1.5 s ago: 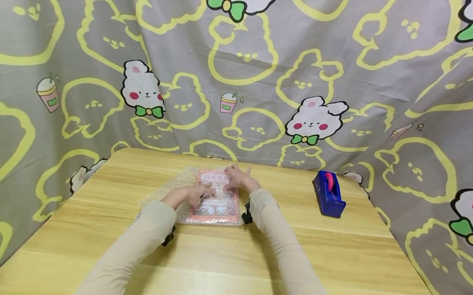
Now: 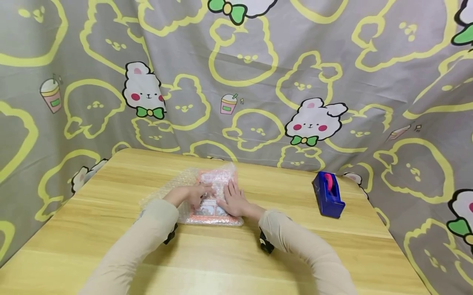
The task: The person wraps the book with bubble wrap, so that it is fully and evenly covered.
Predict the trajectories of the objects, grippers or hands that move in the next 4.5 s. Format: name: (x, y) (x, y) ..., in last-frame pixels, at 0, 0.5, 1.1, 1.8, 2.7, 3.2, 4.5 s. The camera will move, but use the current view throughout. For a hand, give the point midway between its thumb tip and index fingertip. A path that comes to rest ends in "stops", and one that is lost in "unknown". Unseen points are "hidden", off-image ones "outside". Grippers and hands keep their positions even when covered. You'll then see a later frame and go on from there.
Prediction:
bubble wrap sheet: (197, 197) (198, 196) (200, 194) (198, 195) (198, 195) (197, 195) (214, 196)
left hand: (205, 202) (206, 203) (206, 202) (202, 200) (165, 187) (165, 183) (196, 191)

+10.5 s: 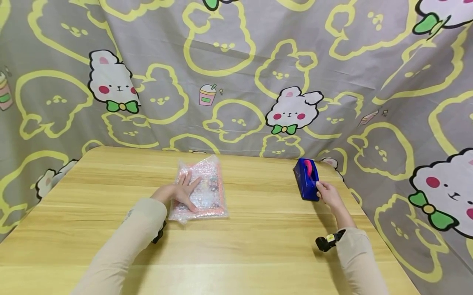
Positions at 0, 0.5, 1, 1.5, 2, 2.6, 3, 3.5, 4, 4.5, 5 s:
piece of clear tape: hidden (313, 182) (315, 181) (317, 182) (317, 187) (315, 188) (313, 190) (315, 195) (322, 195) (318, 190) (317, 188)
right hand: (318, 184) (315, 183) (315, 184) (320, 185) (320, 190) (316, 191) (315, 193) (315, 198) (323, 196) (322, 189) (320, 189)

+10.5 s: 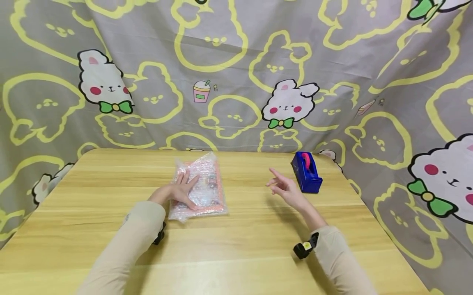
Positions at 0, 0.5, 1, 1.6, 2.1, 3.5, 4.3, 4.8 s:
piece of clear tape: (269, 175) (234, 172) (213, 175) (206, 175) (206, 178) (206, 182) stops
right hand: (271, 178) (235, 178) (216, 182) (208, 183) (207, 183) (205, 190) (205, 191) (209, 188)

